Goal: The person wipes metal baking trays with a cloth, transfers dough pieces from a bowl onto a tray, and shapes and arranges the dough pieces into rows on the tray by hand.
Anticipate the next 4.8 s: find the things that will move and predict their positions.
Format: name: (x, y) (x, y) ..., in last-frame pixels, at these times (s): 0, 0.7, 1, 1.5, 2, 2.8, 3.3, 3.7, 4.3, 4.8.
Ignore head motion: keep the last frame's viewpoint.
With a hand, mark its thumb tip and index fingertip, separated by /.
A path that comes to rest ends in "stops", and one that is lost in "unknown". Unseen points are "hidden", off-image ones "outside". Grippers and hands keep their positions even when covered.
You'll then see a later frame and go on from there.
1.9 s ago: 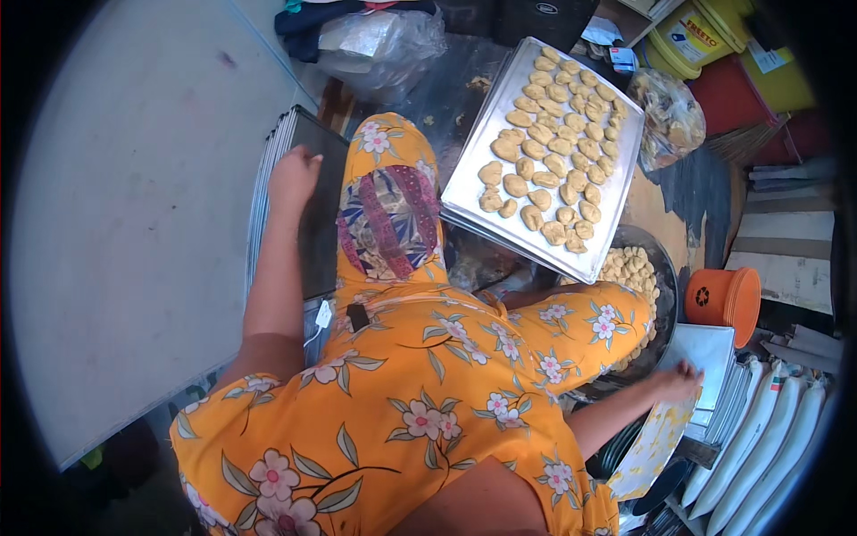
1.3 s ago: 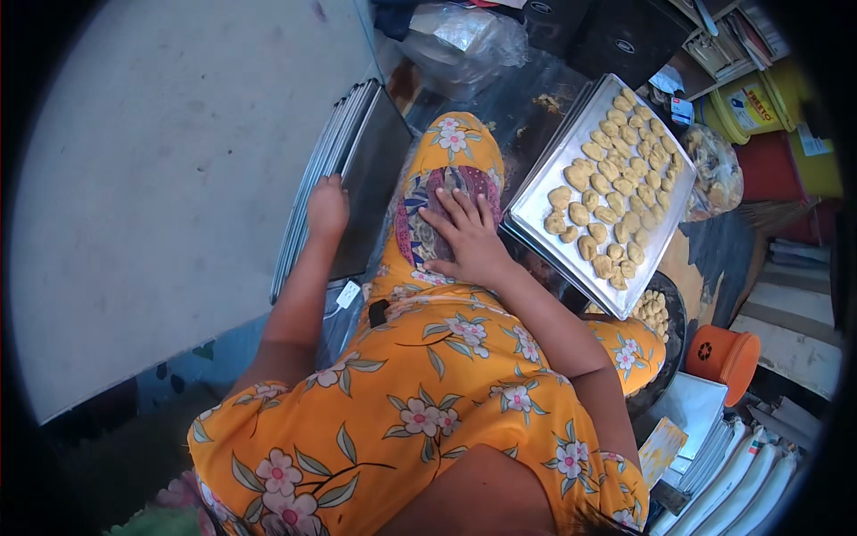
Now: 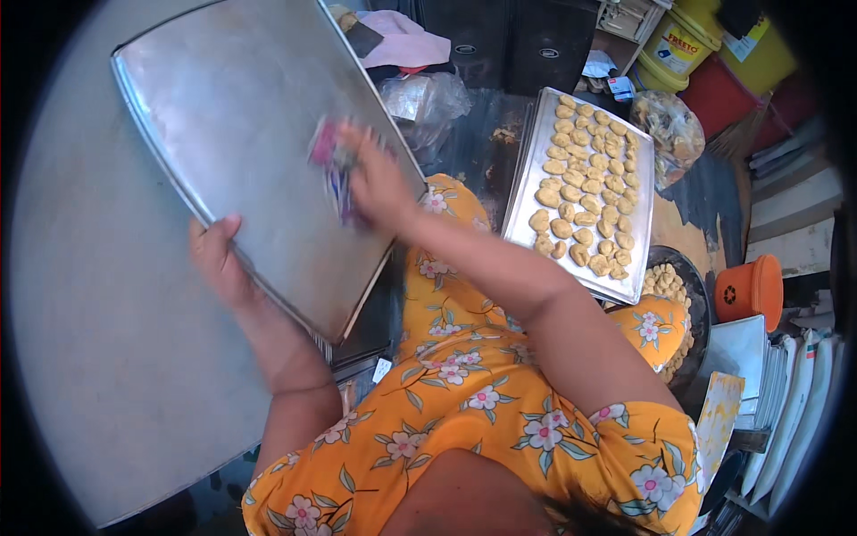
metal baking tray: (268, 161) (442, 135) (466, 202) (560, 169) (579, 187) (585, 193) stops
purple patterned cloth: (344, 167) (484, 230) (549, 267) (651, 259) (641, 274) (689, 296) (650, 338) (658, 339) stops
dark flat scraper: hidden hidden (370, 43) (370, 43) (370, 43) (370, 43) (346, 41) (458, 34) (641, 231) (588, 265)
left hand: (226, 219)/(223, 187) (436, 126)/(399, 87) (363, 231)/(337, 222) (458, 175)/(456, 159) (506, 186)/(501, 165) (454, 121)/(442, 105) (367, 51)/(362, 50) (432, 44)/(427, 34) (552, 186)/(550, 167) (535, 183)/(520, 153)
right hand: (362, 175)/(340, 131) (481, 265)/(492, 191) (549, 285)/(557, 225) (643, 255)/(655, 234) (637, 271)/(645, 251) (682, 299)/(698, 277) (643, 344)/(671, 312) (619, 268)/(643, 225) (634, 268)/(644, 229) (585, 301)/(588, 258)

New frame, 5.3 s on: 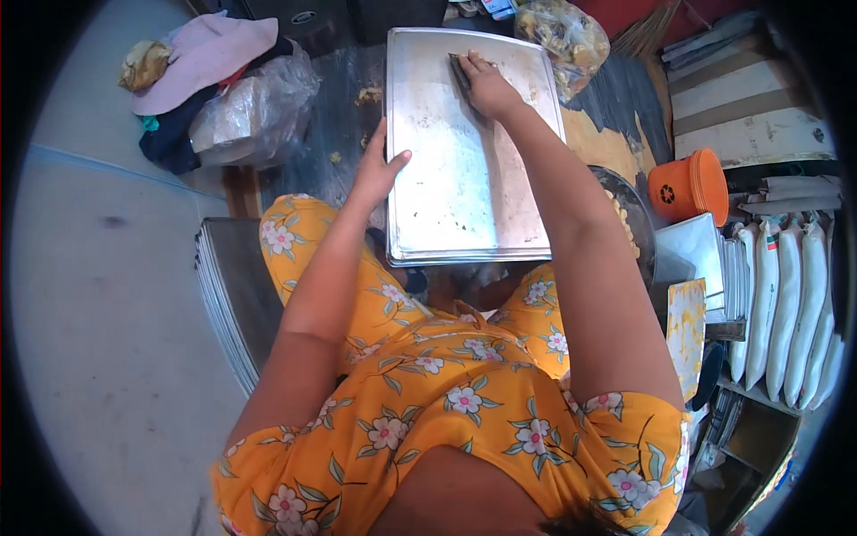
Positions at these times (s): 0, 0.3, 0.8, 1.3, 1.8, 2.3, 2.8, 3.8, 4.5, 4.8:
metal baking tray: (474, 142) (470, 139) (469, 142) (469, 139) (475, 145) (466, 144) (470, 143) (456, 136) (462, 145) (462, 145)
dark flat scraper: (463, 83) (470, 229) (429, 98) (439, 257) (431, 64) (529, 233) (488, 59) (399, 86) (167, 87) (164, 85)
left hand: (410, 153)/(382, 121) (402, 153)/(381, 129) (399, 145)/(390, 126) (389, 142)/(390, 133) (392, 141)/(393, 127) (396, 146)/(381, 122) (398, 146)/(382, 125) (381, 130)/(386, 125) (152, 92)/(165, 99) (289, 119)/(286, 111)
right hand: (469, 82)/(462, 56) (497, 252)/(476, 215) (430, 96)/(426, 71) (447, 292)/(434, 252) (433, 64)/(431, 38) (536, 257)/(528, 224) (491, 63)/(476, 44) (416, 108)/(395, 80) (351, 190)/(331, 163) (499, 248)/(499, 201)

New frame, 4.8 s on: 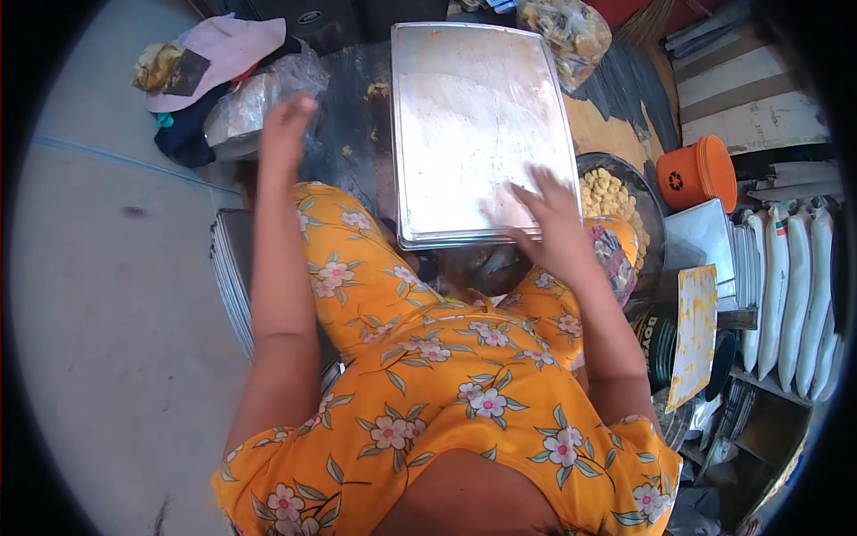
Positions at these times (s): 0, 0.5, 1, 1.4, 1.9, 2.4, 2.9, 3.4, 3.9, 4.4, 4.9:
purple patterned cloth: (615, 264) (614, 212) (420, 220) (520, 228) (410, 75) (422, 58) (419, 74) (550, 125) (421, 192) (370, 225) (439, 311)
left hand: (309, 105)/(305, 99) (405, 148)/(390, 130) (405, 145)/(395, 128) (405, 148)/(394, 129) (419, 169)/(397, 144) (411, 164)/(387, 138) (404, 165)/(386, 139) (403, 157)/(387, 135) (286, 138)/(287, 125) (247, 199)/(250, 182) (537, 162)/(541, 137)
right hand: (513, 231)/(512, 184) (610, 220)/(626, 198) (414, 249)/(405, 227) (523, 250)/(518, 218) (416, 93)/(399, 79) (419, 77)/(413, 56) (392, 98)/(382, 80) (549, 146)/(561, 118) (433, 203)/(432, 176) (352, 253)/(340, 224) (576, 240)/(589, 214)

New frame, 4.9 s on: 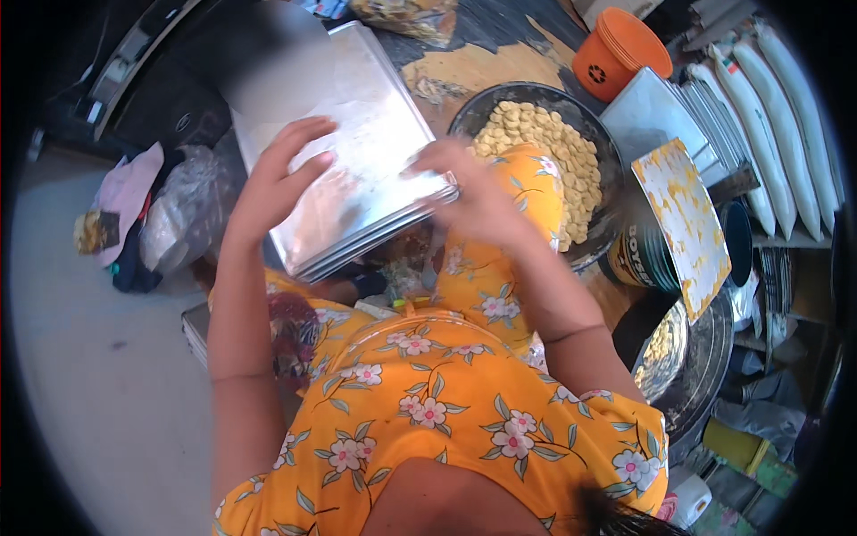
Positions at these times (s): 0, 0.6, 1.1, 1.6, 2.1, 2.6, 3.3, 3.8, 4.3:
bunch of dough pieces: hidden hidden hidden hidden (504, 203) (500, 201) (495, 203) (531, 127) (361, 68)
left hand: (329, 158)/(332, 131) (496, 141)/(490, 136) (498, 173)/(473, 170) (495, 190)/(483, 177) (492, 196)/(477, 190) (494, 198)/(484, 186) (477, 209)/(490, 187) (513, 132)/(529, 114) (345, 91)/(343, 50)
right hand: (420, 203)/(411, 171) (528, 205)/(558, 207) (522, 183)/(548, 178) (521, 179)/(545, 173) (511, 178)/(527, 167) (508, 202)/(512, 188) (497, 222)/(502, 195) (539, 140)/(550, 116) (380, 72)/(377, 33)

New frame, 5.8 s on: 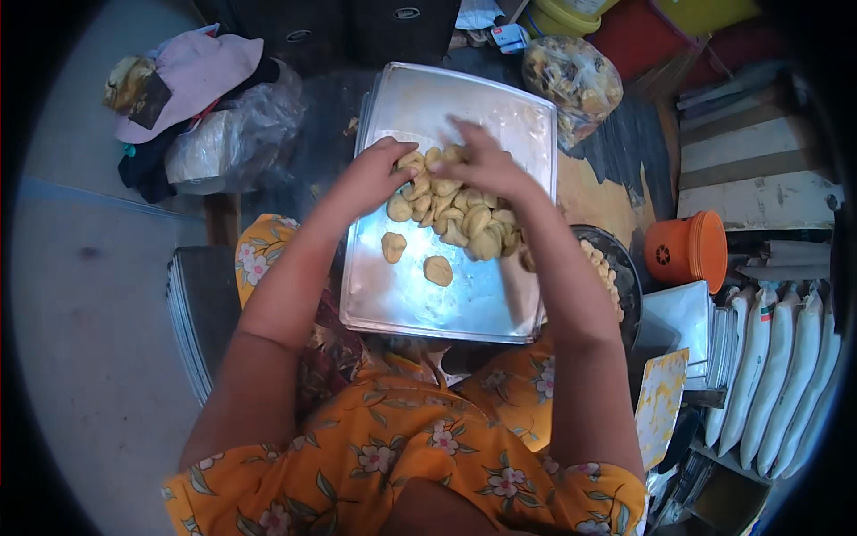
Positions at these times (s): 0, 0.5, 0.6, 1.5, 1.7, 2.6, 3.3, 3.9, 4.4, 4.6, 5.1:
dough piece: (411, 162) (415, 78) (419, 76) hidden hidden (420, 81) stops
dough piece: hidden (411, 155) (411, 155) (411, 155) (411, 155) (411, 155) (410, 133) (415, 98) stops
left hand: (412, 171)/(414, 150) (412, 78)/(413, 64) (416, 77)/(422, 61) (469, 96)/(474, 83) (470, 96)/(475, 86) (478, 101)/(490, 91) (405, 144)/(417, 124) (416, 110)/(420, 91) (445, 114)/(451, 96) (451, 122)/(460, 107) (470, 117)/(478, 96)
right hand: (437, 171)/(454, 121) (445, 104)/(445, 85) (443, 108)/(439, 87) (501, 103)/(510, 98) (468, 139)/(474, 120) (498, 170)/(502, 152) (443, 128)/(446, 113) (453, 101)/(453, 86) (471, 118)/(470, 109) (495, 117)/(494, 107) (500, 120)/(501, 108)

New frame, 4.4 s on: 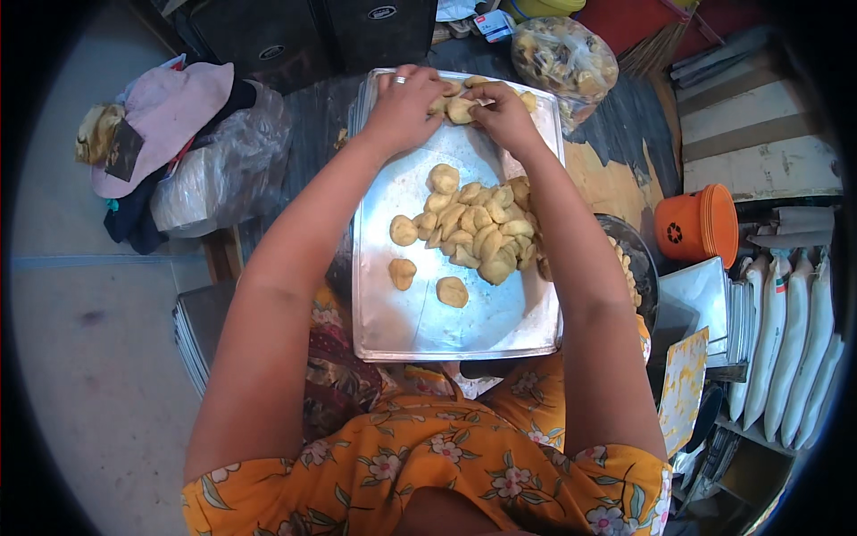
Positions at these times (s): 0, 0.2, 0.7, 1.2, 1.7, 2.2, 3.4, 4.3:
dough piece: (443, 178) (443, 178) (443, 178) (443, 178) (445, 180) hidden (409, 130) hidden
left hand: (440, 115)/(445, 95) (448, 123)/(456, 105) (468, 115)/(474, 91) (486, 127)/(493, 112) (443, 183)/(447, 168) (434, 166)/(437, 144) (399, 140)/(407, 116) (402, 133)/(406, 118)
right hand: (469, 116)/(466, 106) (495, 112)/(492, 101) (501, 115)/(500, 102) (505, 198)/(497, 191) (534, 126)/(534, 117) (529, 137)/(538, 112) (523, 162)/(537, 153) (434, 138)/(438, 120)

